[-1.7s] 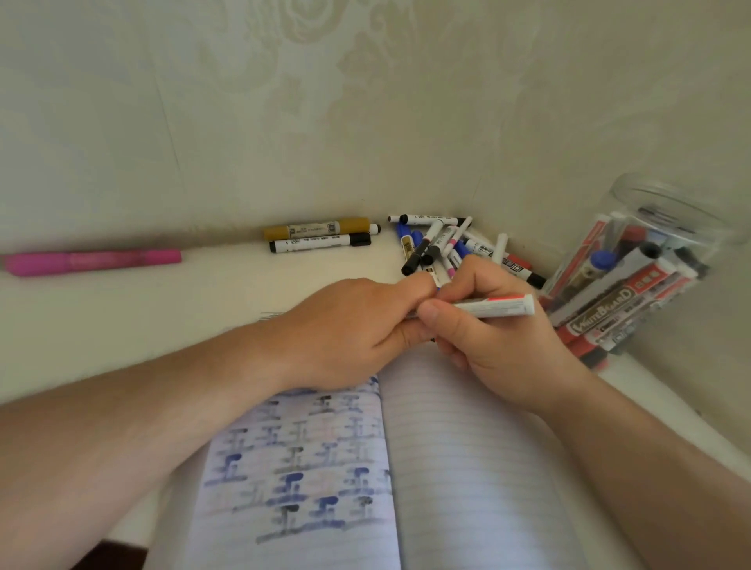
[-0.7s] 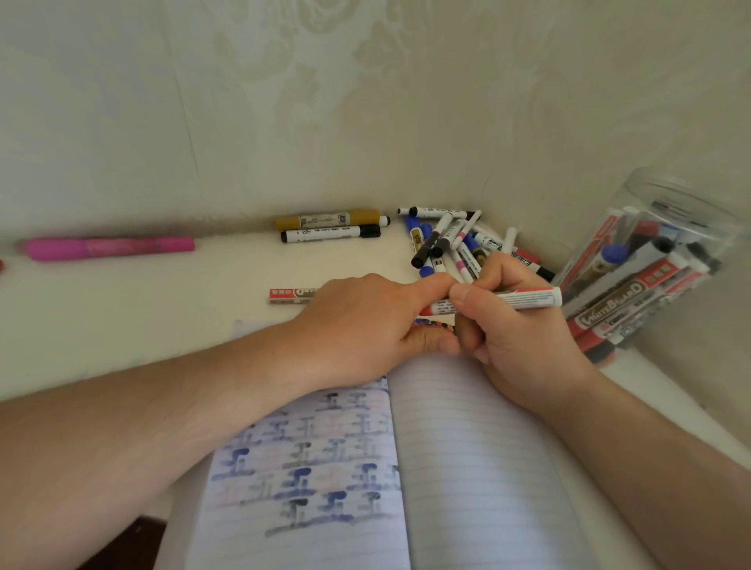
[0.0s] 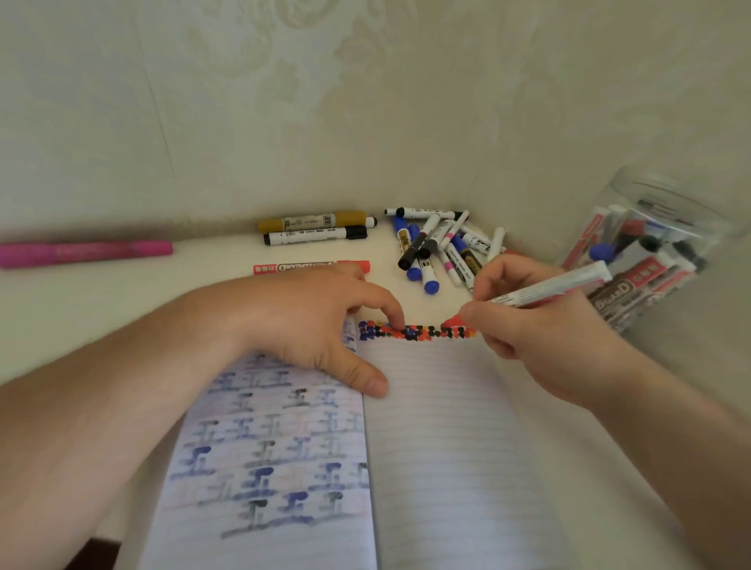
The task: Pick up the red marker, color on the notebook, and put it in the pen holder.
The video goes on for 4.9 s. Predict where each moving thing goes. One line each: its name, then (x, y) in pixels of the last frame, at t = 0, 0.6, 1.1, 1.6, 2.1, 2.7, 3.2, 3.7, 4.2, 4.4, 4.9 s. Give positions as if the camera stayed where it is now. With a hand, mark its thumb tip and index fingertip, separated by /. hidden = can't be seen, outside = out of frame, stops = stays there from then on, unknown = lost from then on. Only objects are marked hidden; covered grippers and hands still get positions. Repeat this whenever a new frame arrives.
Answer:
slim red marker with white barrel: (528, 295) (499, 297) (496, 299) (500, 297) (497, 299) (517, 282) (488, 279) (443, 271) (435, 261) (436, 267) (429, 279)
left hand: (393, 398)/(415, 324) (423, 384)/(414, 322) (424, 385)/(415, 325) (424, 384)/(416, 323) (425, 384)/(414, 323) (432, 277)/(451, 270) (448, 289)/(444, 273) (408, 275)/(410, 262) (411, 274)/(412, 249) (406, 275)/(406, 252) (395, 278)/(392, 255)
right hand: (453, 311)/(479, 308) (449, 305)/(473, 316) (449, 312)/(472, 318) (451, 310)/(473, 315) (449, 315)/(473, 319) (494, 299)/(481, 276) (461, 272)/(473, 284) (486, 264)/(500, 255) (476, 270)/(499, 259) (479, 266)/(488, 255) (453, 277)/(465, 282)

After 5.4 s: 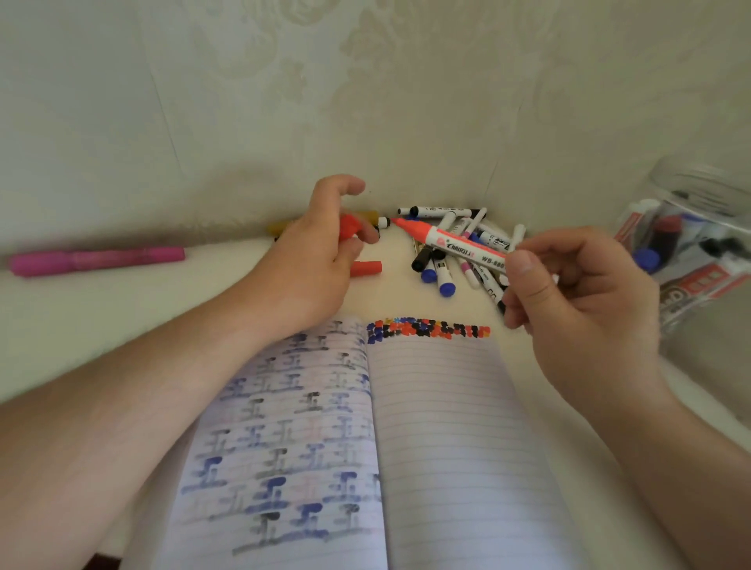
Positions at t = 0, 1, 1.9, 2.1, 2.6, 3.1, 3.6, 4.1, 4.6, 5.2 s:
slim red marker with white barrel: (469, 249) (442, 285) outside outside hidden hidden hidden hidden hidden hidden
red whiteboard marker with brown label: (359, 269) (359, 269) (345, 267) (347, 271) (359, 254) (374, 278) (458, 264) (463, 276) (475, 265) (533, 305)
left hand: (360, 240)/(366, 195) (382, 230)/(380, 266) (350, 270)/(355, 255) (356, 273)/(358, 260) (370, 256)/(379, 238) (389, 290)/(376, 270) (432, 287)/(413, 263) (428, 286)/(413, 295) (428, 321)/(398, 259) (427, 374)/(435, 318)
right hand: (522, 247)/(524, 251) (461, 295)/(456, 281) outside outside (708, 177)/(693, 196) (387, 296)/(403, 278) (447, 231)/(427, 254) (415, 260)/(448, 286) (438, 236)/(462, 258) (474, 308)/(494, 317)

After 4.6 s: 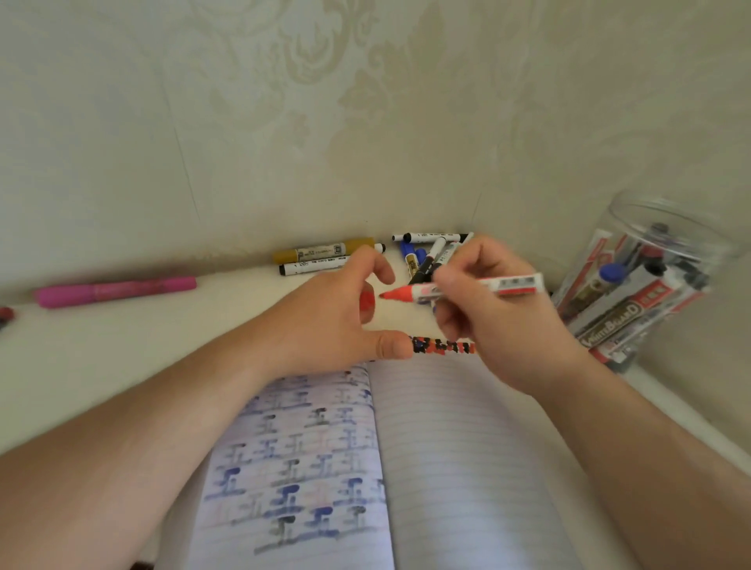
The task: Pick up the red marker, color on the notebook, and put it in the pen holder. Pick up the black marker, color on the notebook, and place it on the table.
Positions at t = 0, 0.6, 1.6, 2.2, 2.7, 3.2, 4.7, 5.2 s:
red whiteboard marker with brown label: (462, 289) (517, 322) (510, 326) (515, 323) (524, 320) (487, 313) outside hidden
left hand: (423, 339)/(395, 284) (424, 388)/(429, 336) (424, 389)/(429, 340) (425, 391)/(429, 342) (388, 311)/(399, 288) (393, 314)/(413, 299) (442, 360)/(439, 342) (439, 355)/(436, 334)
right hand: (429, 264)/(450, 282) (464, 326)/(483, 334) (467, 338)/(483, 344) (470, 331)/(485, 338) (465, 317)/(485, 309) (501, 310)/(462, 295) outside (614, 211)/(653, 254)

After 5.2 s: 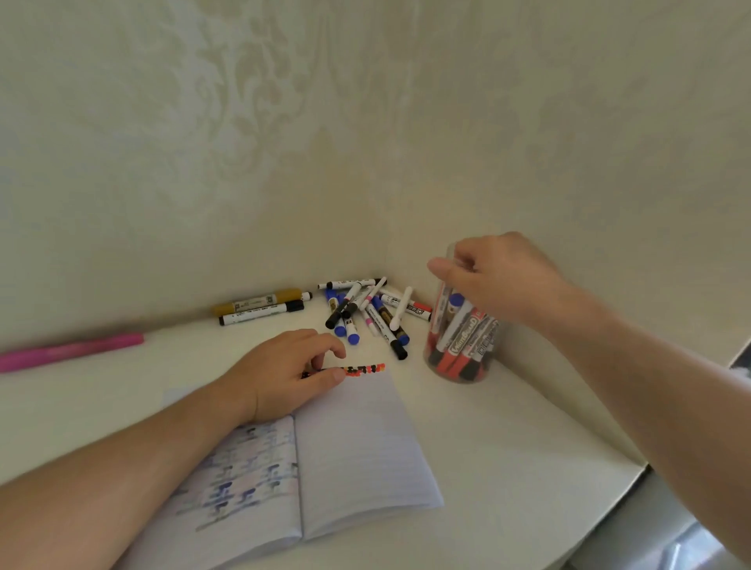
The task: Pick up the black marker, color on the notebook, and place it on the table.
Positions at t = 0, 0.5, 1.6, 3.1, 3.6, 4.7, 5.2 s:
black marker with white barrel: (343, 306) (343, 306) (376, 340) (393, 337) (393, 335) (354, 323) (342, 324)
left hand: (340, 368)/(344, 356) (332, 305)/(319, 304) (336, 346)/(343, 346) (316, 411)/(338, 360) (315, 411)/(339, 359) (303, 341)/(310, 314) (299, 334)/(303, 320)
right hand: (436, 256)/(468, 281) (366, 323)/(355, 314) (341, 327)/(349, 342) (359, 354)/(370, 357) (361, 354)/(372, 355) (375, 315)/(336, 317) (347, 322)/(343, 323)

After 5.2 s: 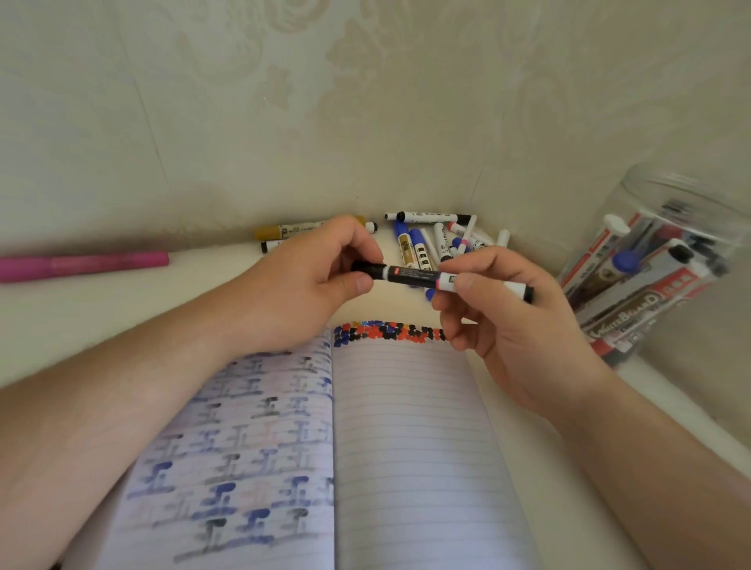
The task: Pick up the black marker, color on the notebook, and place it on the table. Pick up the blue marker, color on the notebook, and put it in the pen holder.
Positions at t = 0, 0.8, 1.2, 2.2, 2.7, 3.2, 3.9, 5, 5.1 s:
black marker with white barrel: (444, 281) (419, 304) (3, 331) outside outside hidden hidden hidden hidden
blue marker with gold label: (406, 249) (406, 249) (406, 249) (404, 250) (439, 305) (505, 294) (512, 299) (506, 306) (506, 308)
left hand: (368, 282)/(378, 265) (359, 294)/(380, 293) outside (423, 256)/(409, 262) (474, 273)/(455, 273) (459, 306)/(446, 297) (482, 311)/(478, 320) (429, 370)/(409, 332) (429, 370)/(411, 331)
right hand: (446, 278)/(444, 279) (422, 290)/(415, 281) (408, 324)/(406, 308) (477, 279)/(479, 275) (430, 310)/(437, 262) (457, 257)/(489, 292) (466, 282)/(490, 306) (448, 309)/(478, 322) (447, 310)/(475, 321)

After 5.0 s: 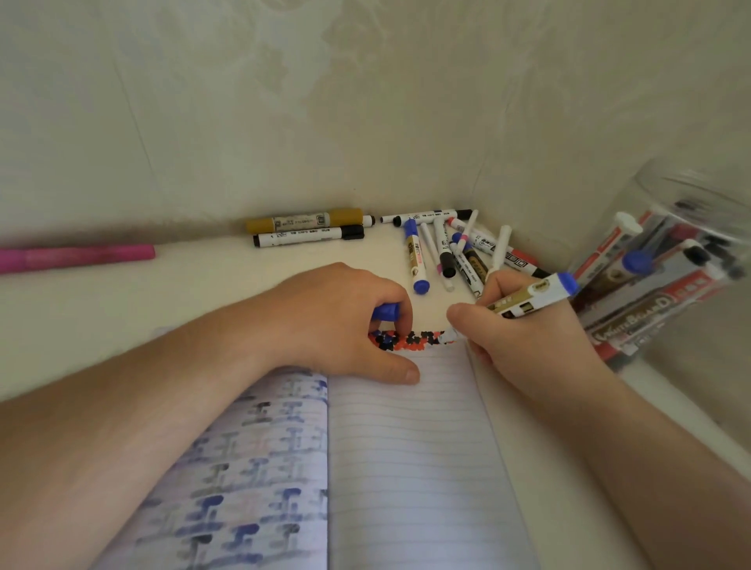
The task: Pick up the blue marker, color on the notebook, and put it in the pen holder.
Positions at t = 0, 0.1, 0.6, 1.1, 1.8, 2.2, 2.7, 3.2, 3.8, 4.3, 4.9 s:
blue marker with gold label: (509, 307) (509, 308) (493, 311) (495, 311) (497, 312) (506, 283) (460, 276) (458, 270) (446, 280) (666, 219) outside
left hand: (428, 373)/(408, 332) (429, 373)/(410, 331) (427, 375)/(410, 329) (428, 374)/(412, 330) (426, 377)/(412, 328) (388, 282)/(388, 273) (391, 269)/(408, 266) (390, 253)/(422, 243) (408, 252)/(411, 272) (439, 314)/(437, 271) (457, 357)/(458, 362)
right hand: (448, 309)/(480, 323) (448, 309)/(477, 322) (439, 317)/(467, 326) (444, 318)/(474, 326) (444, 318)/(473, 326) (464, 274)/(477, 271) (491, 281)/(439, 267) (481, 257)/(451, 258) (456, 275)/(439, 276) (639, 206)/(687, 222) outside

